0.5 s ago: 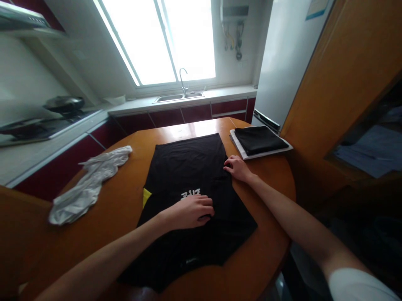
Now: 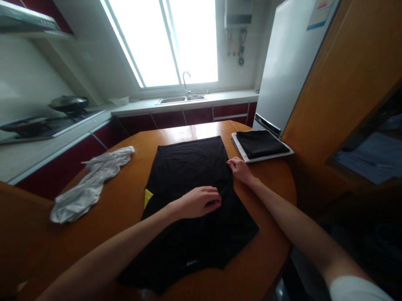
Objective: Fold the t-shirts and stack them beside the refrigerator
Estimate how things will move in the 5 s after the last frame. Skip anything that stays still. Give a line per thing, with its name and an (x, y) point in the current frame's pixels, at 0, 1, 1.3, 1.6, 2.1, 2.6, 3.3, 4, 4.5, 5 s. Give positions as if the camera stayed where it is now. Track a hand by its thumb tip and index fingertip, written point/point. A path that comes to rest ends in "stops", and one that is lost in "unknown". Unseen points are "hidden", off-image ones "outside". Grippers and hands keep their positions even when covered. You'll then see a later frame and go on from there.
left hand: (220, 206)/(222, 207) (225, 199)/(222, 177) (225, 200)/(222, 178) (224, 199)/(223, 178) (225, 199)/(223, 178) (225, 199)/(223, 178) (182, 154)/(191, 146) (178, 208)/(177, 191) (177, 207)/(176, 190) unknown
right hand: (228, 163)/(226, 164) (221, 172)/(224, 164) (222, 171)/(226, 163) (223, 170)/(228, 164) (227, 168)/(229, 168) (230, 164)/(229, 161) (242, 161)/(236, 152) (210, 195)/(210, 181) (204, 202)/(204, 197) (208, 211)/(205, 213)

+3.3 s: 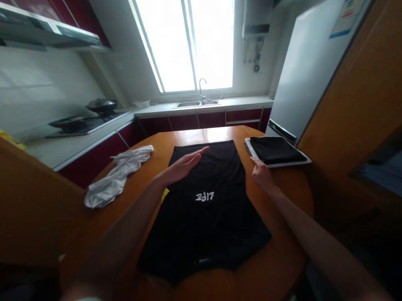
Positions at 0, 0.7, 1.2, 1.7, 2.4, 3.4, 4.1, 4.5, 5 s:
left hand: (202, 154)/(209, 147) (192, 204)/(191, 188) (191, 204)/(190, 187) unknown
right hand: (256, 166)/(250, 156) (222, 196)/(223, 182) (218, 201)/(217, 197) (221, 211)/(218, 212) (230, 187)/(228, 187) (222, 194)/(222, 179) (257, 252)/(250, 251) (262, 247)/(252, 249) (268, 242)/(258, 240)

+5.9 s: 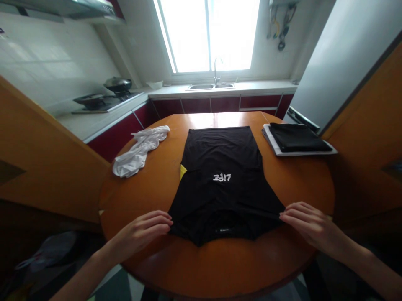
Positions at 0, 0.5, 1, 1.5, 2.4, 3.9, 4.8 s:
black t-shirt with white and yellow print: (222, 178) (222, 183) (220, 164) (220, 163) stops
left hand: (164, 231)/(170, 234) (162, 203)/(163, 206) (184, 161)/(182, 163) (182, 157)/(181, 156) (186, 159)/(186, 158) (208, 172)/(208, 160) (205, 172)/(206, 159)
right hand: (290, 222)/(280, 222) (286, 191)/(281, 192) (251, 153)/(251, 155) (252, 151)/(252, 152) (251, 153)/(251, 153) (233, 165)/(232, 155) (247, 155)/(248, 146)

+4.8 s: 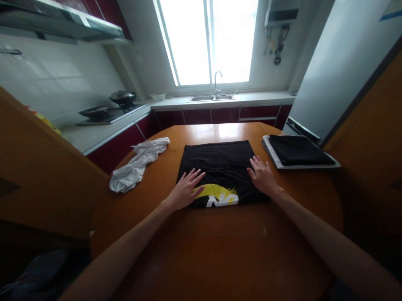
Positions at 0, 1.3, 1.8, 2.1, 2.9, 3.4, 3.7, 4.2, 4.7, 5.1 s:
black t-shirt with white and yellow print: (220, 175) (220, 176) (221, 196) (222, 219) (220, 197) stops
left hand: (204, 187)/(206, 173) (173, 208)/(181, 208) (152, 238)/(160, 239) (141, 226)/(148, 228) (178, 180)/(179, 180) (195, 179)/(200, 177) (182, 180)/(182, 181) (185, 175)/(187, 171) (212, 193)/(211, 180) (200, 182)/(200, 174)
right hand: (248, 169)/(249, 159) (268, 199)/(265, 203) (290, 220)/(286, 223) (305, 206)/(301, 207) (248, 166)/(246, 167) (247, 164)/(245, 165) (247, 165)/(245, 166) (246, 163)/(244, 163) (231, 177)/(233, 165) (240, 174)/(242, 164)

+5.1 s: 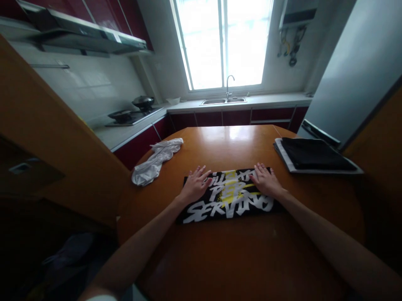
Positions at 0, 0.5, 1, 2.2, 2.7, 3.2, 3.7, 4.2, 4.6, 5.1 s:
left hand: (212, 180)/(212, 173) (199, 170)/(201, 164) (180, 168)/(181, 167) (182, 222)/(177, 223) (178, 219)/(175, 221) (229, 182)/(225, 171) stops
right hand: (250, 175)/(253, 165) (263, 167)/(264, 158) (260, 167)/(260, 160) (291, 207)/(295, 209) (297, 209)/(299, 211) (243, 176)/(245, 165) (249, 175)/(253, 166) unknown

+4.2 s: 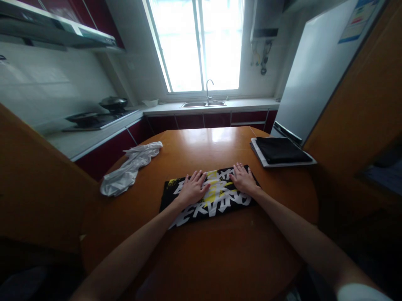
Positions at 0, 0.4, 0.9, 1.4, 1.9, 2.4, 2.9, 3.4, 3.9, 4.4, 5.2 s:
black t-shirt with white and yellow print: (212, 195) (212, 195) (212, 195) (212, 195) (210, 196) (211, 195) (217, 192) (226, 190) (236, 183) (239, 183) (240, 184)

